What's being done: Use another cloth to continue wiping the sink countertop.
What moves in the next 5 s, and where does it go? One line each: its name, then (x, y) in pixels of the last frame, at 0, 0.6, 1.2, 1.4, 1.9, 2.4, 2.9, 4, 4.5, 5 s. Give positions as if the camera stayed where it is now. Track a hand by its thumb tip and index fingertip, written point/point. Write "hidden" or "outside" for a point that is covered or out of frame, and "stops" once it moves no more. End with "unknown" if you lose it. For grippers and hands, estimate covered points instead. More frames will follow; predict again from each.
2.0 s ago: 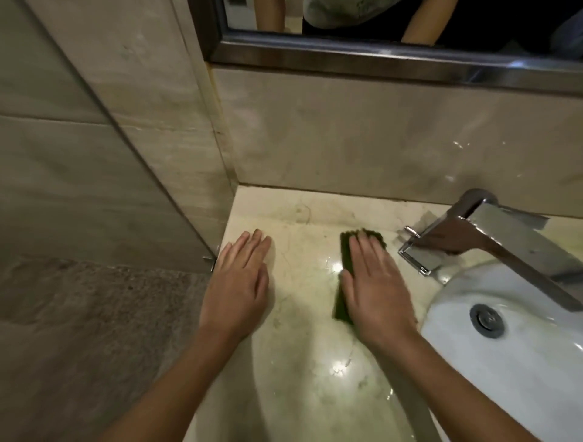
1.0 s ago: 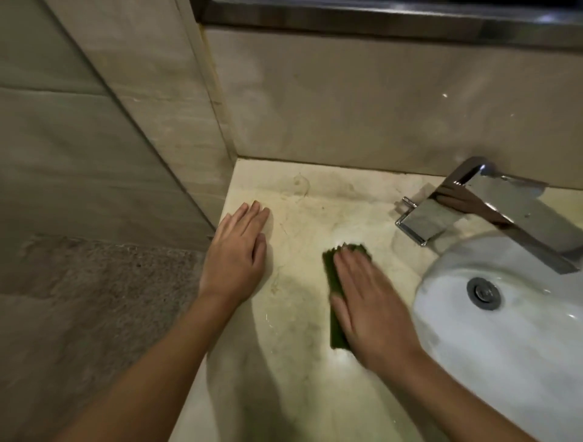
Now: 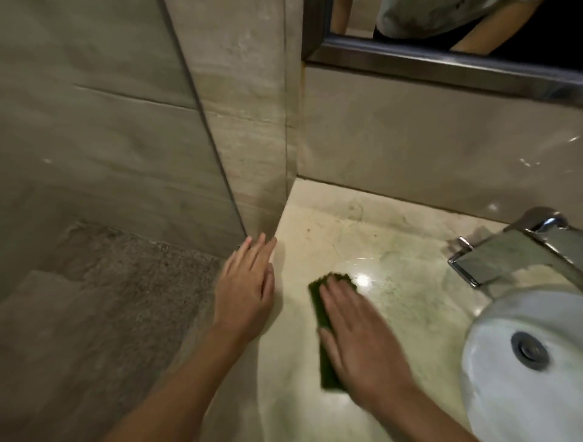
folded dark green cloth: (343, 332) (285, 344) (350, 321) (370, 388) (423, 313) (414, 407) (446, 332) (370, 421) outside outside
left hand: (270, 263)/(272, 238) (211, 280)/(213, 254) (278, 285)/(280, 258) (300, 292)/(304, 264) (333, 296)/(337, 267) (334, 296)/(339, 267) (333, 295)/(338, 268) (253, 331)/(266, 299) (198, 354)/(214, 317) (220, 357)/(233, 323)
right hand: (324, 327)/(330, 286) (257, 342)/(265, 300) (325, 314)/(341, 277) (346, 385)/(349, 334) (403, 303)/(416, 272) (388, 403)/(390, 350) (431, 319)/(443, 288) (342, 405)/(361, 359) outside/(225, 429) outside/(328, 388)

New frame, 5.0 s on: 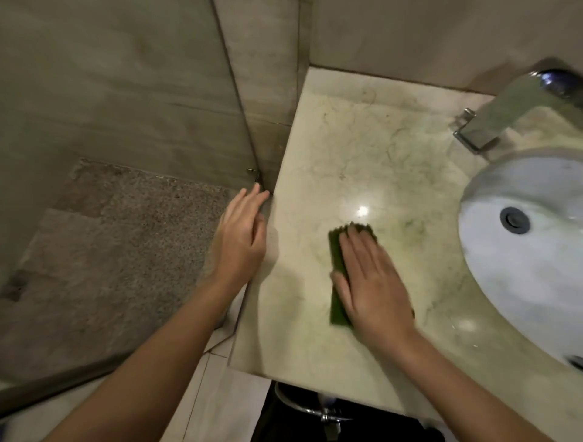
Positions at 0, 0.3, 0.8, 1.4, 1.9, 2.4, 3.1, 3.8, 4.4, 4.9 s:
folded dark green cloth: (359, 274) (376, 306) (418, 249) (450, 328) (311, 322) (333, 358) (450, 362) (450, 342) (555, 386) outside
left hand: (259, 214)/(265, 191) (309, 210)/(317, 187) (336, 208)/(336, 183) (335, 209)/(334, 184) (254, 241)/(264, 223) (253, 244)/(260, 223) (368, 243)/(368, 216) (368, 240)/(369, 218) (465, 321)/(455, 280) (465, 314)/(454, 278)
right hand: (337, 267)/(349, 232) (352, 301)/(357, 262) (395, 244)/(408, 213) (421, 320)/(432, 281) (284, 321)/(293, 277) (312, 374)/(303, 325) (429, 382)/(406, 334) (423, 344)/(424, 299) (526, 380)/(516, 332) outside/(558, 378)

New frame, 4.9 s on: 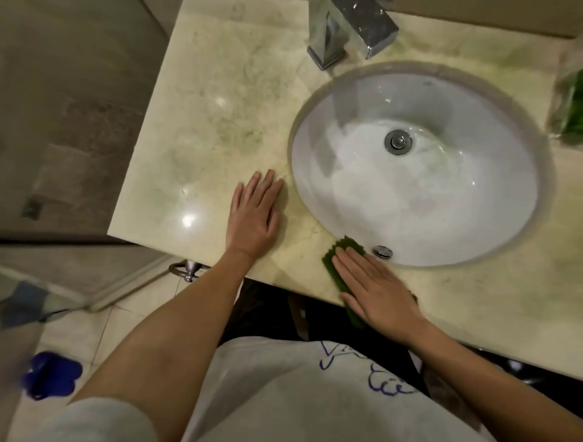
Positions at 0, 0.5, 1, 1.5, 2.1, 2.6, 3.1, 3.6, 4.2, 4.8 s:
folded dark green cloth: (362, 280) (401, 287) (417, 284) (479, 318) (553, 285) outside outside outside outside outside
left hand: (276, 205)/(278, 179) (275, 204)/(279, 180) (354, 254)/(370, 230) (423, 272)/(425, 253) (442, 266)/(443, 245) (557, 226)/(572, 214) outside outside outside outside
right hand: (342, 286)/(339, 253) (381, 279)/(387, 249) (397, 274)/(409, 246) (455, 318)/(456, 282) (533, 277)/(552, 249) outside outside outside outside outside

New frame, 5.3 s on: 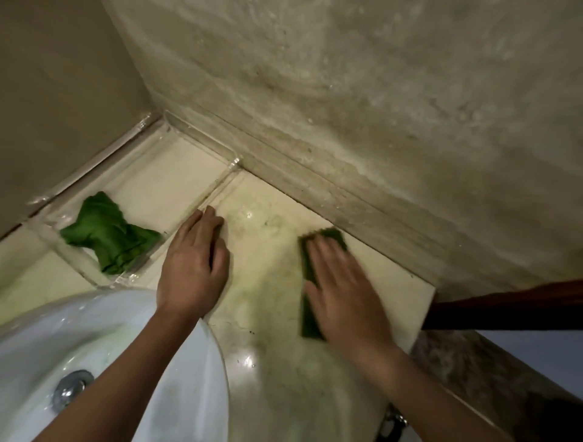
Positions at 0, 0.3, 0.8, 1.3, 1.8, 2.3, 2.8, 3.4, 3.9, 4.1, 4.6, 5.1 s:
folded dark green cloth: (329, 284) (314, 290) (276, 310) (277, 264) (237, 251) (283, 335) (328, 282) (349, 345) (265, 263) (245, 317) (240, 299) (310, 404)
left hand: (220, 239)/(219, 215) (218, 240)/(214, 216) (197, 287)/(198, 257) (162, 309)/(166, 277) (164, 321)/(170, 275) (174, 304)/(169, 275) (204, 297)/(173, 270) (206, 296)/(171, 269) (165, 304)/(164, 274) (147, 335)/(143, 294) (149, 347)/(152, 312) (225, 317)/(219, 286)
right hand: (308, 277)/(317, 241) (290, 285)/(302, 247) (247, 316)/(242, 272) (254, 271)/(250, 230) (210, 258)/(212, 218) (259, 352)/(241, 307) (302, 282)/(298, 243) (323, 357)/(308, 310) (236, 267)/(238, 228) (222, 334)/(209, 291) (212, 312)/(210, 268) (284, 428)/(263, 369)

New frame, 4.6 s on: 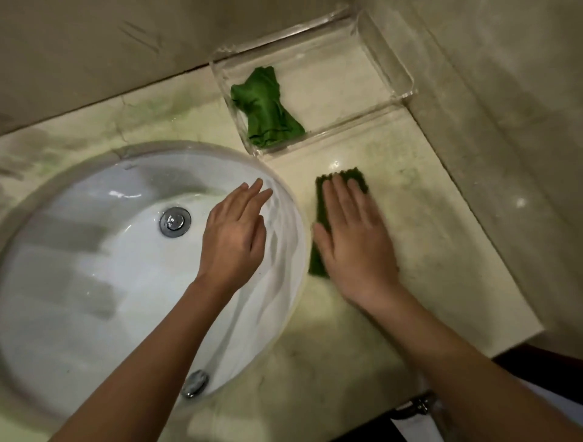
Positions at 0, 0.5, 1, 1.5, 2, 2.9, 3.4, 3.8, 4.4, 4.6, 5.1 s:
folded dark green cloth: (345, 223) (362, 340) (454, 319) (385, 184) (474, 305) (377, 179) (320, 193) (242, 183) (190, 117) (130, 136) (130, 134)
left hand: (256, 218)/(266, 193) (328, 231)/(333, 202) (349, 211)/(350, 181) (341, 176)/(342, 155) (357, 176)/(363, 153) (267, 209)/(276, 189) (227, 222)/(236, 203) (147, 201)/(155, 182) (36, 153)/(43, 142) (37, 155)/(39, 140) (41, 156)/(32, 136)
right hand: (319, 220)/(332, 183) (332, 342)/(335, 290) (424, 312)/(425, 272) (369, 174)/(384, 148) (454, 285)/(483, 263) (354, 164)/(377, 139) (295, 188)/(301, 157) (225, 151)/(211, 131) (158, 109)/(188, 91) (95, 135)/(125, 111) (98, 130)/(130, 108)

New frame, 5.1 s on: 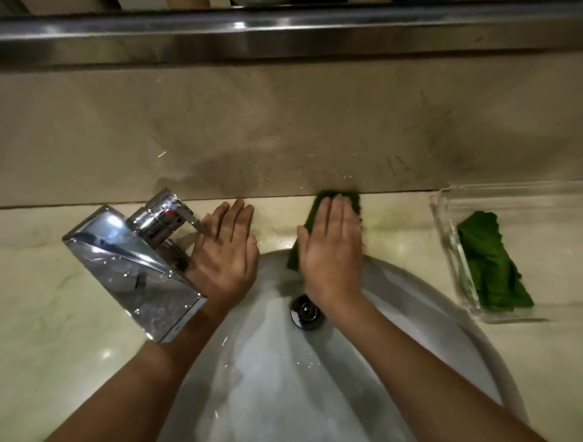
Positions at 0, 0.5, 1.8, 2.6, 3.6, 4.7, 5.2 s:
folded dark green cloth: (328, 232) (310, 233) (391, 247) (288, 237) (282, 243) (286, 303) (64, 329)
left hand: (249, 232)/(242, 207) (250, 232)/(244, 208) (264, 266)/(259, 238) (110, 301)/(103, 270) (111, 301)/(102, 267) (107, 303)/(100, 269) (9, 306)/(42, 268)
right hand: (306, 224)/(332, 206) (289, 227)/(316, 205) (365, 243)/(387, 212) (261, 239)/(281, 212) (273, 282)/(266, 222) (293, 314)/(270, 276) (42, 352)/(64, 289)

